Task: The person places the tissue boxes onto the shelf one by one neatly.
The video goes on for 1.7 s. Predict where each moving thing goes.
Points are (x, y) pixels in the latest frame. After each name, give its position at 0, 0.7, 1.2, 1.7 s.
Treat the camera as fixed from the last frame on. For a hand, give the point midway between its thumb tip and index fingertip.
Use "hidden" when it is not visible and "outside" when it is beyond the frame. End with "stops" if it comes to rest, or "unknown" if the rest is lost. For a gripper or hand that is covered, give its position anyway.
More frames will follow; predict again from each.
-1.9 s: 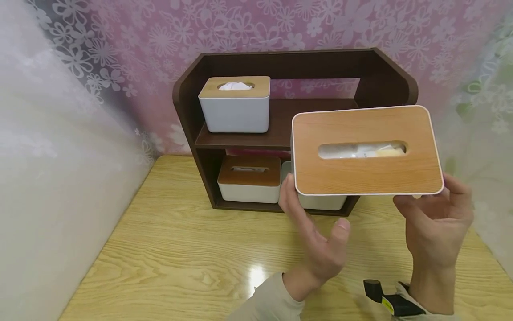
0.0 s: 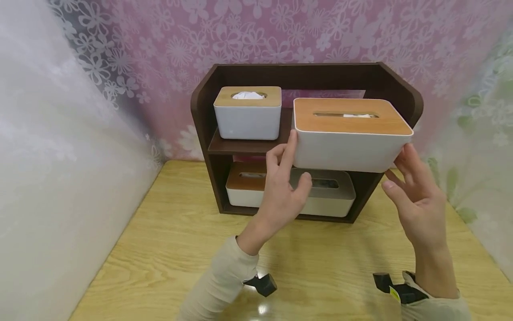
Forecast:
large white tissue box with orange wooden lid: (350, 134) (346, 124) (345, 119) hidden
left hand: (306, 153) (305, 144) (305, 138) unknown
right hand: (399, 166) (388, 158) (384, 150) unknown

